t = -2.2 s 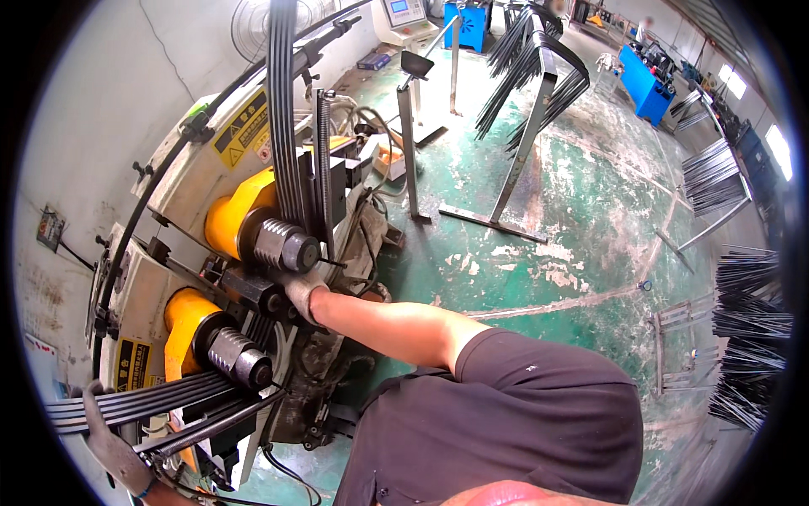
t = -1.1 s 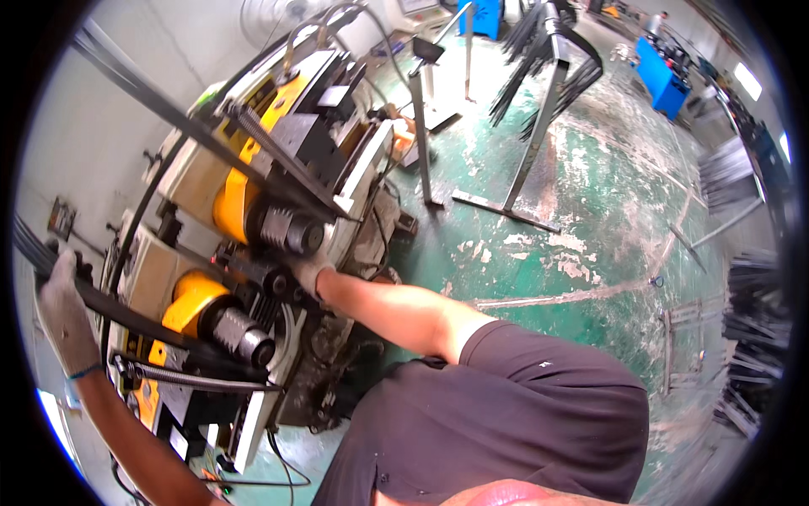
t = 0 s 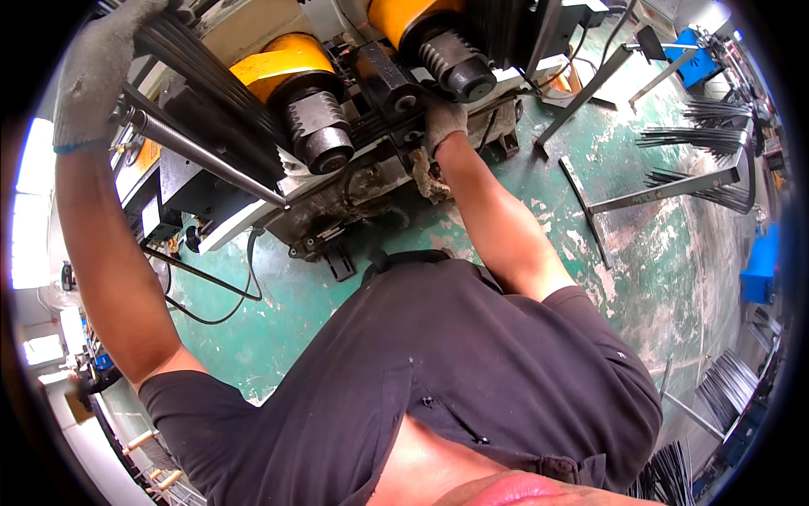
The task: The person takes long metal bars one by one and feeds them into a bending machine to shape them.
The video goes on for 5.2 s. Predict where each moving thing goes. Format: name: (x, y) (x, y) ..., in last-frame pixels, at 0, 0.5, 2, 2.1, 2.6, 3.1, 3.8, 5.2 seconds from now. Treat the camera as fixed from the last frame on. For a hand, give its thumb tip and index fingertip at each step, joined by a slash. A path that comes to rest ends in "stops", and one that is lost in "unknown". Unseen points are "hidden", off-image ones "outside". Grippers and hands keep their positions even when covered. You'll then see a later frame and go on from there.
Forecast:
bundle of dark metal bars: (379, 126) (383, 127) (667, 216) (700, 227) (733, 171) (723, 183) hidden hidden
left hand: (155, 4)/(161, 6) outside (500, 225)/(503, 210) (562, 231)/(566, 215) (660, 210)/(652, 203) (618, 243)/(611, 239) outside outside
right hand: (411, 102)/(408, 90) (412, 92)/(409, 90) (666, 185)/(665, 185) (700, 195)/(700, 193) (742, 158)/(741, 159) (697, 167)/(703, 162) (468, 300)/(458, 284) (343, 422)/(343, 416)

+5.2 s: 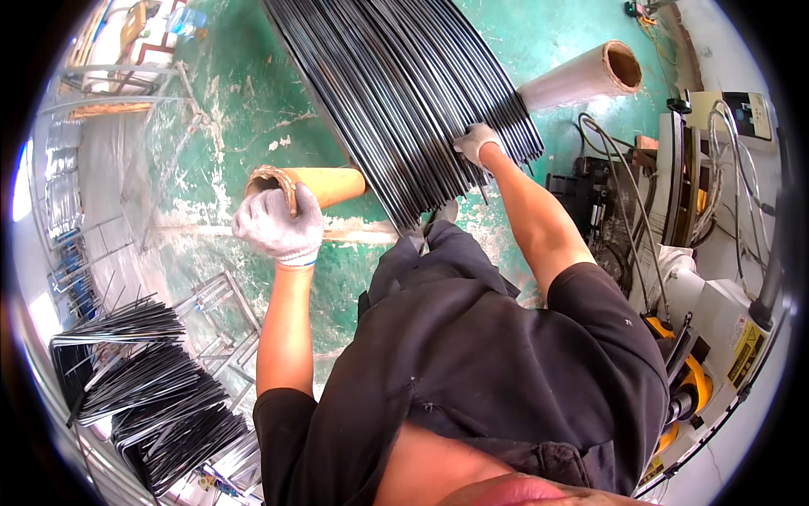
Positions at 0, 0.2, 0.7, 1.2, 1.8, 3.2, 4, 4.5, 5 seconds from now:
bundle of dark metal bars: (423, 70) (429, 69) (467, 176) (504, 281) (625, 380) (656, 377) (648, 375) (648, 378) (655, 370)
left hand: (294, 184)/(287, 197) (300, 190)/(292, 192) (434, 151)/(440, 153) (510, 188)/(513, 201) (666, 365)/(665, 365) (711, 274)/(710, 281) (718, 259)/(715, 270) stops
right hand: (459, 143)/(463, 144) (460, 147)/(469, 151) (504, 336)/(518, 340) (517, 414)/(519, 415) (587, 417)/(593, 412) (638, 393)/(638, 386) (634, 371)/(634, 370) (640, 374)/(638, 373) (624, 395)/(619, 381)

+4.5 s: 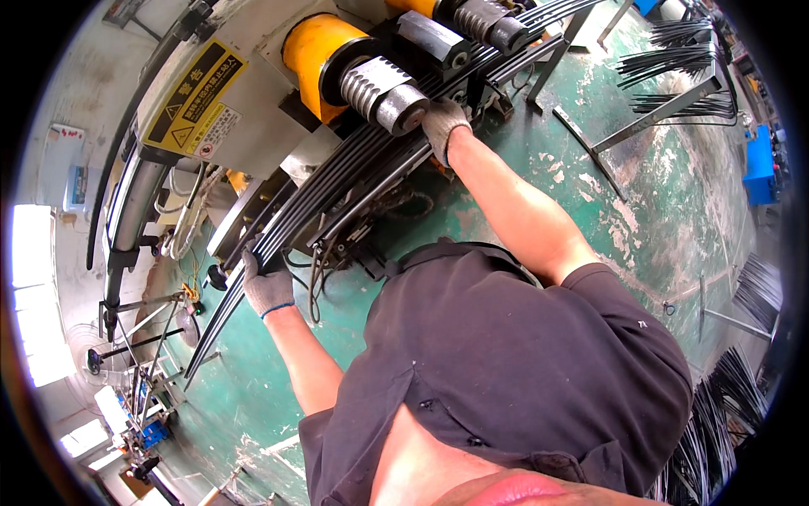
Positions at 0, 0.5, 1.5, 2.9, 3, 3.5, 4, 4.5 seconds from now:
bundle of dark metal bars: (404, 111) (390, 140) (349, 165) (436, 156) (446, 150) (417, 123) (410, 98) (407, 85)
left hand: (242, 254)/(250, 240) (250, 259)/(257, 239) (205, 355)/(205, 336) (290, 300)/(302, 285) (340, 268)/(333, 255) (350, 228)/(339, 219) (265, 261)/(269, 239) (229, 272)/(233, 249)
right hand: (414, 117)/(415, 111) (457, 129)/(450, 139) (497, 200)/(496, 209) (508, 176)/(511, 184) (511, 160)/(517, 167) (507, 170)/(512, 177) (461, 134)/(451, 136) (408, 91)/(398, 94)

